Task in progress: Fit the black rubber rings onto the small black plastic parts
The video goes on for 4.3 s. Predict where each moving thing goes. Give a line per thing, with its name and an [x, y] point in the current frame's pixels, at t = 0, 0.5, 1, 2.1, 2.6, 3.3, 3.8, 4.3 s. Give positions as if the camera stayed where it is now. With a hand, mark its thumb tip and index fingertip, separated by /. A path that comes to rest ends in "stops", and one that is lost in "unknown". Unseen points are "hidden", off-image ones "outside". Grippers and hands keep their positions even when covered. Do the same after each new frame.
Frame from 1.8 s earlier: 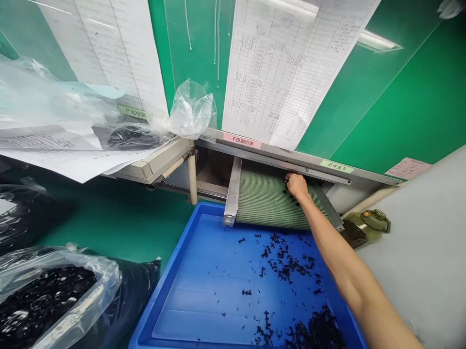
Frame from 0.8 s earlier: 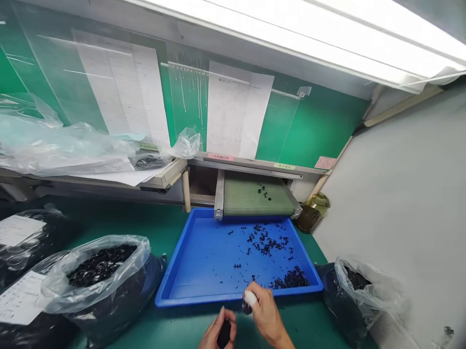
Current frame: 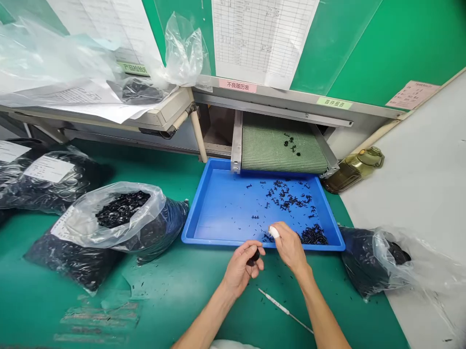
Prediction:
thin metal craft knife: [282, 308] [279, 301] [336, 313] hidden hidden [366, 250] [372, 269] [392, 346]
handful of round black parts: [253, 257] [257, 252] [301, 248] outside hidden hidden hidden hidden
small round black part: hidden hidden hidden hidden hidden [304, 159] [312, 236] [300, 271]
left hand: [257, 245]/[261, 245] [253, 239]/[262, 239] [309, 235]/[308, 242] outside [309, 201]/[310, 200] [307, 163]/[307, 162] [315, 238]/[313, 230] [304, 279]/[301, 265]
right hand: [274, 231]/[269, 232] [282, 297]/[269, 292] [318, 305]/[306, 290] unknown

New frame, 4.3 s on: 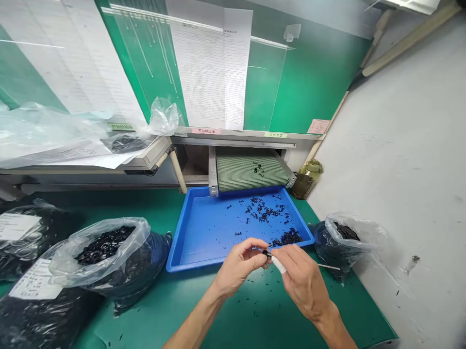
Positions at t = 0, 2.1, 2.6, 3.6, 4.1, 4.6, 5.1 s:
thin metal craft knife: [300, 261] [276, 259] [308, 252] [272, 241] [277, 248] [281, 255] [296, 249]
small round black part: hidden [266, 189] [275, 232] [258, 225] hidden hidden hidden
small round black part: hidden hidden hidden hidden [259, 171] [268, 187] [273, 232]
left hand: [267, 257]/[267, 250] [267, 190]/[264, 188] [275, 228]/[275, 229] [259, 224]/[259, 222] [258, 173]/[257, 174] [268, 184]/[266, 187] [276, 235]/[273, 230]
right hand: [286, 260]/[270, 253] [283, 266]/[272, 254] [300, 248]/[285, 236] [274, 243]/[267, 245] unknown

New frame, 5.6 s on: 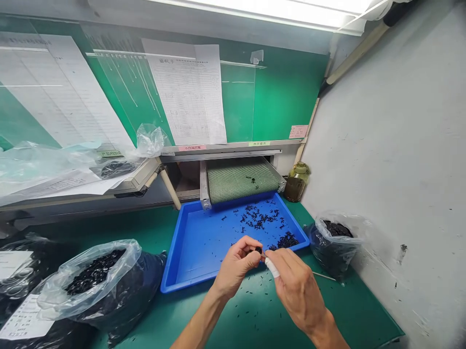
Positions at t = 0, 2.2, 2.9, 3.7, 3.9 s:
thin metal craft knife: [297, 267] [277, 264] [298, 264] [292, 257] [286, 264]
small round black part: hidden [256, 191] [259, 241] stops
left hand: [261, 253]/[260, 248] [258, 189]/[257, 191] [258, 238]/[260, 240] [255, 237]/[259, 243] [254, 238]/[256, 242]
right hand: [279, 263]/[264, 256] [287, 266]/[272, 257] [278, 256]/[266, 247] [273, 251]/[260, 249] [267, 250]/[258, 252]

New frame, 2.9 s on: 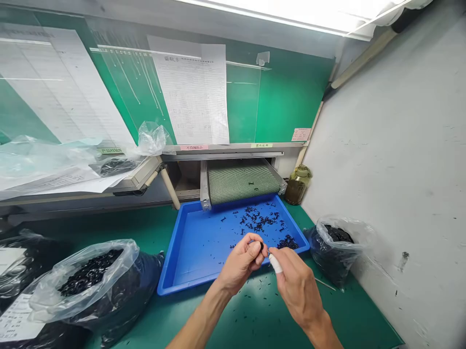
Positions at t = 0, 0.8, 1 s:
thin metal craft knife: [300, 270] [294, 263] [288, 269]
right hand: [280, 261]/[267, 251] [274, 255]/[261, 253] [268, 254]/[258, 256]

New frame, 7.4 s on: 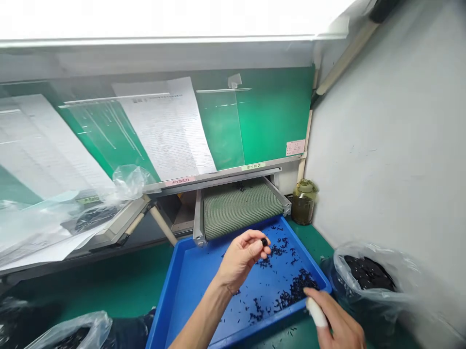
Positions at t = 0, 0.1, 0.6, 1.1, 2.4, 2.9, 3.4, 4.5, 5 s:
thin metal craft knife: [309, 300] [302, 299] [280, 327] [271, 308] [261, 292] [264, 290] [268, 287] [282, 331] [310, 345]
small round black part: [264, 241] [262, 258] [251, 318] [246, 303] hidden hidden hidden hidden hidden
small round black part: hidden hidden hidden hidden hidden hidden [251, 212] [241, 300] [244, 312]
left hand: [265, 243]/[265, 239] [263, 262]/[264, 256] [251, 320]/[255, 309] [245, 305]/[245, 298] [238, 210]/[240, 207] [248, 185]/[246, 185] [254, 211]/[253, 210] [238, 287]/[240, 291] [240, 308]/[244, 299]
right hand: [316, 315]/[303, 299] [308, 305]/[296, 291] [291, 329]/[264, 316] [280, 309]/[255, 305] [271, 300]/[258, 296] unknown

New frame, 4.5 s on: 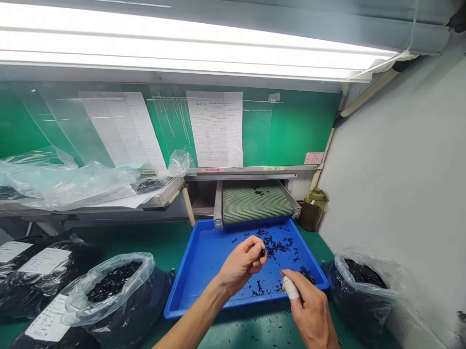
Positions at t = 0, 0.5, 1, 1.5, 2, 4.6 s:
thin metal craft knife: [288, 281] [309, 290] [297, 275] [296, 271] [277, 271] hidden
small round black part: [262, 253] [264, 261] [259, 268] [259, 269] [262, 264] hidden
left hand: [262, 243]/[261, 250] [263, 255]/[263, 256] [259, 265]/[258, 263] [259, 265]/[257, 264] [264, 263]/[262, 262] [269, 185]/[266, 184]
right hand: [290, 281]/[280, 273] [287, 275]/[276, 267] [281, 272]/[265, 268] [278, 273]/[266, 274] [278, 273]/[265, 272] unknown

